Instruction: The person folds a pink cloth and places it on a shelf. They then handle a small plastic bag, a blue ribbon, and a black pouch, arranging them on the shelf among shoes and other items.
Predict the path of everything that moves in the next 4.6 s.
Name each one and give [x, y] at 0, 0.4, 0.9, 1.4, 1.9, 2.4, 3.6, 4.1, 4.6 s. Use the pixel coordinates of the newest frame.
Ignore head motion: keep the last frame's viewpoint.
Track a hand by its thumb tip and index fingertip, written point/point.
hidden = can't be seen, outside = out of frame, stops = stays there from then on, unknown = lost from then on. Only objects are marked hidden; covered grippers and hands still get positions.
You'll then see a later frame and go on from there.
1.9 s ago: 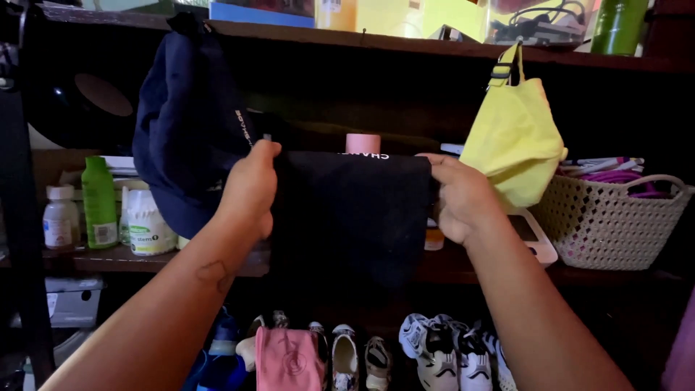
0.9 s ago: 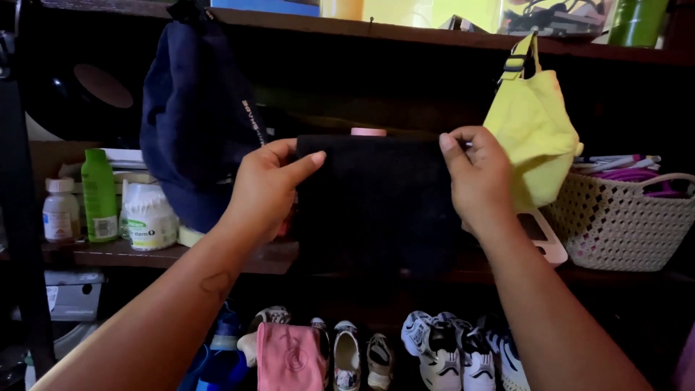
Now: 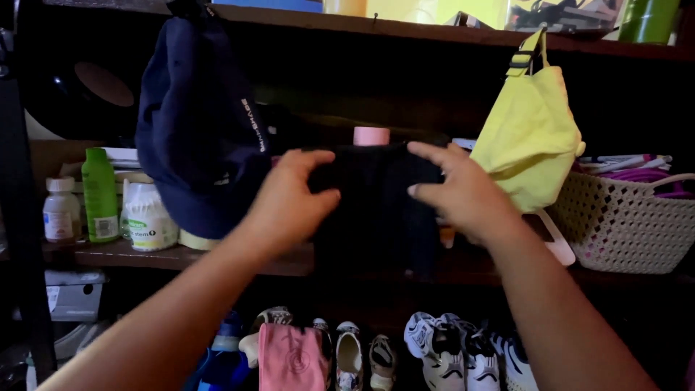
black cloth with white lettering: [375, 209] [380, 223] [353, 230] [352, 230] [339, 178] [317, 157] [311, 198] [305, 185] [296, 184]
left hand: [334, 194]/[333, 158] [379, 188]/[374, 155] [356, 173]/[362, 184] [356, 179]/[360, 177] [316, 131]/[294, 86] [300, 157]/[307, 134] [319, 199]/[318, 204] [321, 198]/[322, 197] [334, 198]/[325, 210]
right hand: [414, 195]/[409, 149] [397, 179]/[381, 137] [393, 164]/[385, 156] [387, 178]/[384, 171] [380, 175]/[391, 155] [335, 160]/[340, 137] [318, 198]/[327, 192] [328, 181]/[322, 173] [313, 224]/[320, 217]

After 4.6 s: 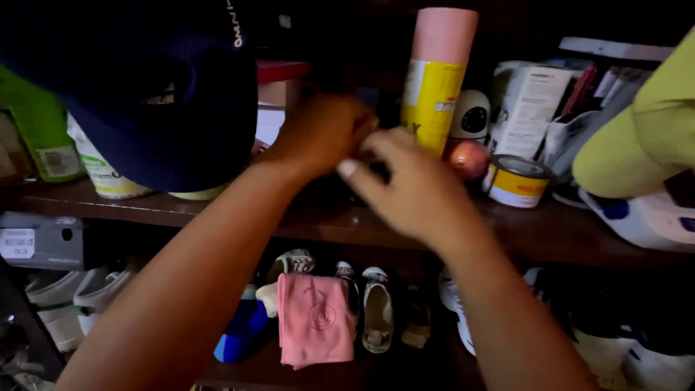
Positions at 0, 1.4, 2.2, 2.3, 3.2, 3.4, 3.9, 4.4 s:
folded pink cloth: [316, 319] [316, 319] [316, 319] [305, 311] [415, 364] [429, 372] [327, 376] [451, 385]
small dark dropper bottle: [372, 176] [443, 173] hidden hidden hidden hidden hidden hidden
left hand: [375, 126]/[360, 143] [377, 138]/[369, 133] [345, 322]/[358, 279] [338, 354]/[340, 307] outside/[442, 373] outside/[431, 373] outside/[320, 385] outside
right hand: [347, 168]/[356, 155] [431, 184]/[464, 137] [347, 331]/[341, 297] [336, 344]/[329, 306] outside/[444, 359] outside/[436, 369] outside outside/[458, 385]

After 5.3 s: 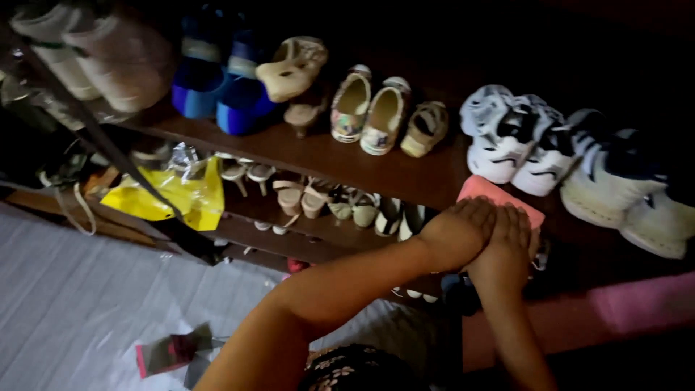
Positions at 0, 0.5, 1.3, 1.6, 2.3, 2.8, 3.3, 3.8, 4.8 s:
folded pink cloth: [500, 211] [341, 173] [170, 148] [134, 129] outside outside outside outside outside
left hand: [481, 234]/[493, 214] [351, 215]/[354, 180] [201, 194]/[202, 157] [192, 187]/[198, 140] outside outside outside outside [538, 34]/[555, 4]
right hand: [470, 234]/[498, 207] [356, 216]/[357, 172] [215, 191]/[199, 147] [208, 178]/[203, 131] outside outside outside outside [597, 51]/outside

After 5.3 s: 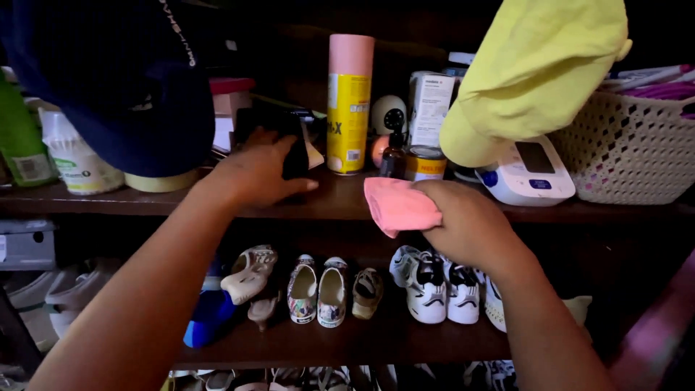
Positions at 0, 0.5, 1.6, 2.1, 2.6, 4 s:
black cloth with white lettering: [271, 133] [275, 115] [275, 134] stops
folded pink cloth: [402, 206] [395, 205] [236, 188] [251, 173] [249, 194] [402, 218]
left hand: [315, 184]/[294, 138] [315, 136]/[294, 118] [154, 181]/[178, 150] [244, 196]/[244, 157] [224, 202]/[237, 172] [387, 221]/[402, 190]
right hand: [428, 223]/[411, 192] [415, 229]/[405, 189] [276, 204]/[251, 171] unknown

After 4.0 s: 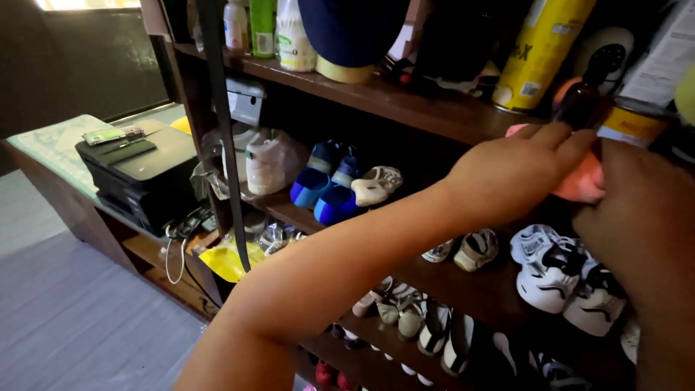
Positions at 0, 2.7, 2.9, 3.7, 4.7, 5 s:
folded pink cloth: [570, 168] [432, 129] [434, 127] [354, 158] [362, 252] [366, 252]
left hand: [549, 166]/[588, 133] [400, 130]/[417, 117] [377, 119]/[382, 134] [338, 164]/[347, 139] [347, 256]/[358, 239] [355, 260]/[366, 240]
right hand: [590, 203]/[592, 177] [455, 161]/[481, 132] [458, 144]/[478, 119] [380, 200]/[379, 152] [368, 275]/[372, 245] [371, 270]/[373, 245]

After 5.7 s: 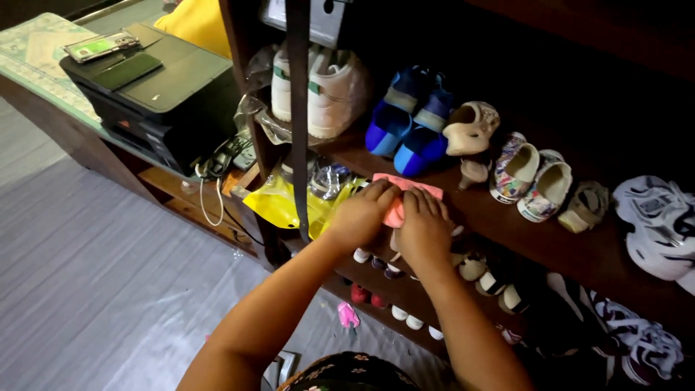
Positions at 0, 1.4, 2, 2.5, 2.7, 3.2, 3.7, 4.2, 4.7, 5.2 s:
folded pink cloth: [402, 202] [448, 212] [497, 232] [500, 234] [525, 247] [606, 290] [684, 328] outside outside [625, 298]
left hand: [382, 212]/[397, 186] [430, 222]/[447, 199] [477, 244]/[495, 222] [483, 250]/[499, 223] [505, 258]/[521, 237] [584, 291]/[603, 280] [662, 327]/[683, 318] outside [693, 353]/outside [583, 309]/[620, 286]
right hand: [402, 219]/[406, 194] [439, 239]/[455, 200] [496, 256]/[506, 226] [503, 260]/[513, 228] [526, 272]/[538, 243] [606, 309]/[620, 286] [673, 348]/outside outside outside [634, 316]/[642, 297]

